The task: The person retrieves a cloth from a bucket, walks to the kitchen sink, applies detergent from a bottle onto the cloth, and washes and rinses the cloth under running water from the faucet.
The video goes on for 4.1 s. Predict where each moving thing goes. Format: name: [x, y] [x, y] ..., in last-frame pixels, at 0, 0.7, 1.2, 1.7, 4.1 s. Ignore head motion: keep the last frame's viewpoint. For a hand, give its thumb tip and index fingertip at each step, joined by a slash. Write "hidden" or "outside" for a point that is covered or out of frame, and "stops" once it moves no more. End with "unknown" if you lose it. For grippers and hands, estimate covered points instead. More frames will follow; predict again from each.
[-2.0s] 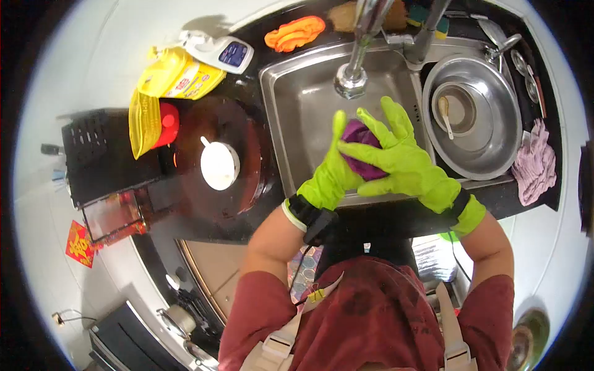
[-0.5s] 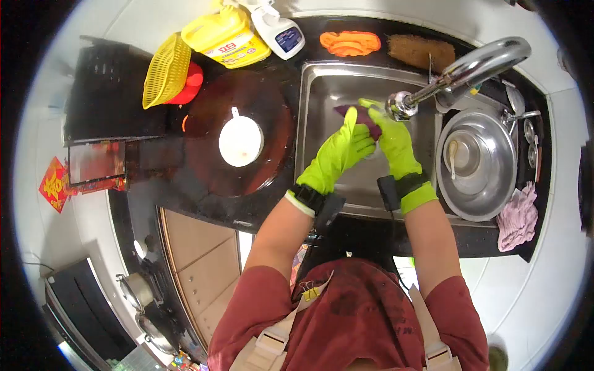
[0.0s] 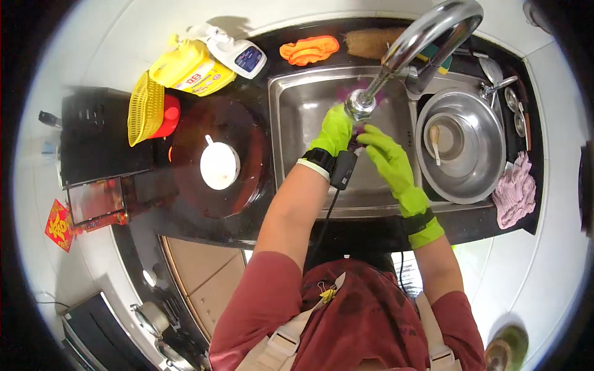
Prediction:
purple cloth: [356, 109] [331, 122] [357, 131] [325, 136] [360, 135]
left hand: [361, 110]/[366, 113] [314, 102]/[324, 100] [356, 137]/[359, 128] [306, 123]/[318, 119] [339, 109]/[346, 105]
right hand: [369, 150]/[365, 134] [369, 121]/[369, 120] [372, 107]/[349, 111] [366, 101]/[345, 101] [368, 155]/[364, 135]

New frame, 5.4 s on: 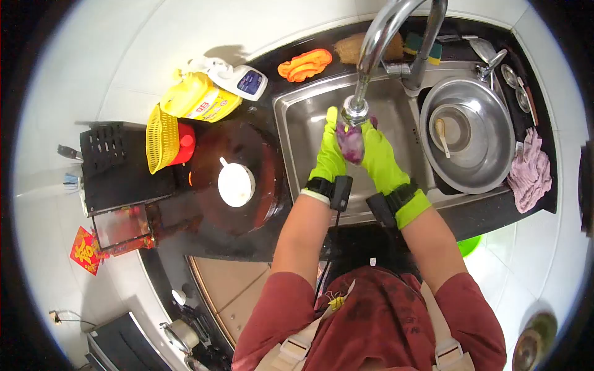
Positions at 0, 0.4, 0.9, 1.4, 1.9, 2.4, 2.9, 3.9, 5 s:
purple cloth: [352, 142] [355, 131] [348, 140] [361, 148] [340, 130] [346, 134] [351, 137] [358, 150] [334, 138]
left hand: [333, 111]/[359, 112] [323, 101]/[342, 100] [332, 124]/[348, 124] [348, 128]/[359, 125] [319, 115]/[353, 114] [345, 114]/[364, 115] [338, 120]/[341, 124] [340, 142]/[350, 140] [307, 110]/[333, 98]
right hand: [365, 120]/[353, 121] [377, 123]/[375, 115] [342, 114]/[341, 107] [350, 116]/[353, 110] [342, 130]/[343, 111] [343, 128]/[348, 116] [362, 109]/[352, 108] [358, 122]/[351, 115] [375, 118]/[354, 121]

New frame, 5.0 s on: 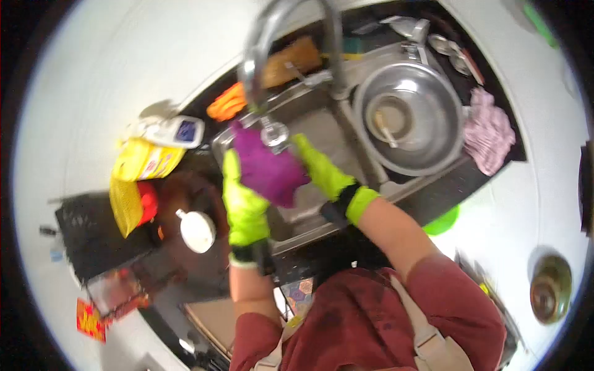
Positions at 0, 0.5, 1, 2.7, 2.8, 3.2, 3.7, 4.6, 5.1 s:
purple cloth: [265, 169] [263, 168] [275, 161] [287, 155] [285, 153] [290, 161] [293, 157] [295, 149] [286, 159]
left hand: [229, 152]/[251, 133] [227, 153]/[254, 136] [272, 149]/[290, 140] [272, 136]/[278, 128] [281, 139]/[283, 131] [272, 137]/[293, 129] [279, 141]/[288, 135] [268, 145]/[277, 141] [252, 161]/[262, 157]
right hand: [301, 137]/[285, 144] [292, 129]/[274, 136] [270, 171]/[278, 168] [289, 125]/[288, 119] [288, 124]/[283, 119] [283, 179]/[266, 153] [284, 136]/[283, 131] [317, 155]/[306, 153] [299, 134]/[295, 142]

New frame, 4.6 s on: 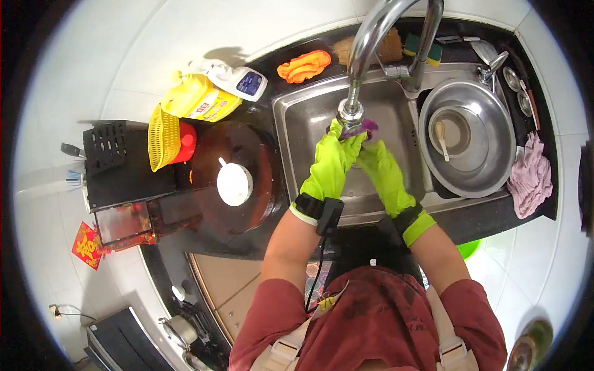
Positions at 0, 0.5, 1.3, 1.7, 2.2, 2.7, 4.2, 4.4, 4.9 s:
purple cloth: [359, 131] [349, 138] [355, 138] [338, 151] [341, 152] [359, 142] [340, 142] [330, 147] [343, 141]
left hand: [335, 119]/[343, 118] [317, 130]/[327, 129] [357, 133]/[345, 112] [346, 176]/[347, 166] [338, 192]/[335, 183] [336, 124]/[343, 125] [354, 125]/[356, 120] [334, 128]/[343, 123] [324, 126]/[348, 122]
right hand: [379, 143]/[368, 138] [368, 118]/[362, 124] [379, 184]/[373, 180] [371, 112]/[338, 127] [367, 105]/[341, 111] [373, 124]/[370, 115] [371, 129]/[366, 117] [360, 123]/[345, 132] [344, 122]/[343, 113]

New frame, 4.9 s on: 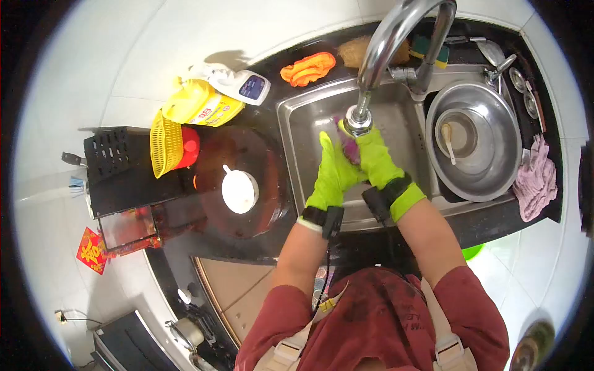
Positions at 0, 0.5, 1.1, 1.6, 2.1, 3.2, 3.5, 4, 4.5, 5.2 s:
purple cloth: [350, 147] [353, 154] [354, 142] [358, 150] [360, 147] [345, 147] [364, 143] [352, 145] [359, 145] [346, 154]
left hand: [330, 132]/[355, 127] [353, 135]/[363, 132] [322, 117]/[354, 109] [336, 118]/[363, 116] [342, 123]/[355, 122] [331, 130]/[345, 127] [334, 128]/[340, 119] [366, 158]/[380, 145] [333, 124]/[353, 119] [365, 141]/[362, 121]
right hand: [351, 127]/[350, 118] [345, 133]/[349, 133] [339, 126]/[341, 117] [351, 154]/[342, 134] [361, 118]/[360, 112] [364, 124]/[362, 120] [386, 127]/[389, 124] [382, 121]/[353, 127] [371, 132]/[368, 122] [368, 125]/[355, 128]

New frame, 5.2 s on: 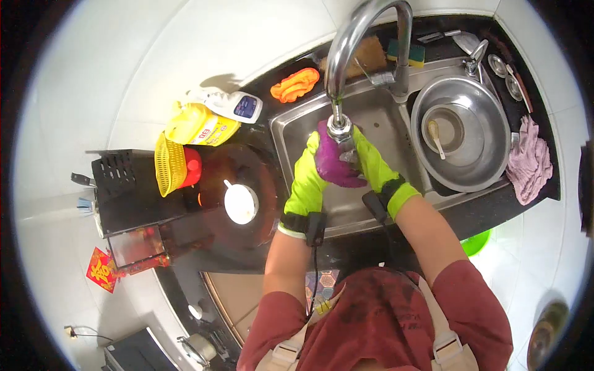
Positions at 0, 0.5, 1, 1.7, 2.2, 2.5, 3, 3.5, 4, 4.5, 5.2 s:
purple cloth: [334, 160] [339, 157] [351, 158] [346, 152] [345, 151] [345, 150] [344, 150] [350, 136] [342, 153] [347, 155] [359, 142]
left hand: [347, 145]/[343, 127] [319, 142]/[340, 138] [339, 140]/[350, 136] [321, 127]/[340, 125] [339, 127]/[355, 126] [337, 128]/[342, 126] [312, 142]/[320, 139] [320, 141]/[319, 136] [298, 139]/[307, 132] [360, 175]/[363, 167] [341, 139]/[341, 124]
right hand: [353, 131]/[342, 136] [341, 123]/[327, 124] [341, 136]/[343, 130] [344, 129]/[343, 120] [334, 138]/[334, 127] [346, 118]/[344, 117] [359, 112]/[353, 117] [376, 113]/[372, 109] [371, 121]/[371, 120] [355, 129]/[344, 127] [376, 167]/[370, 158]

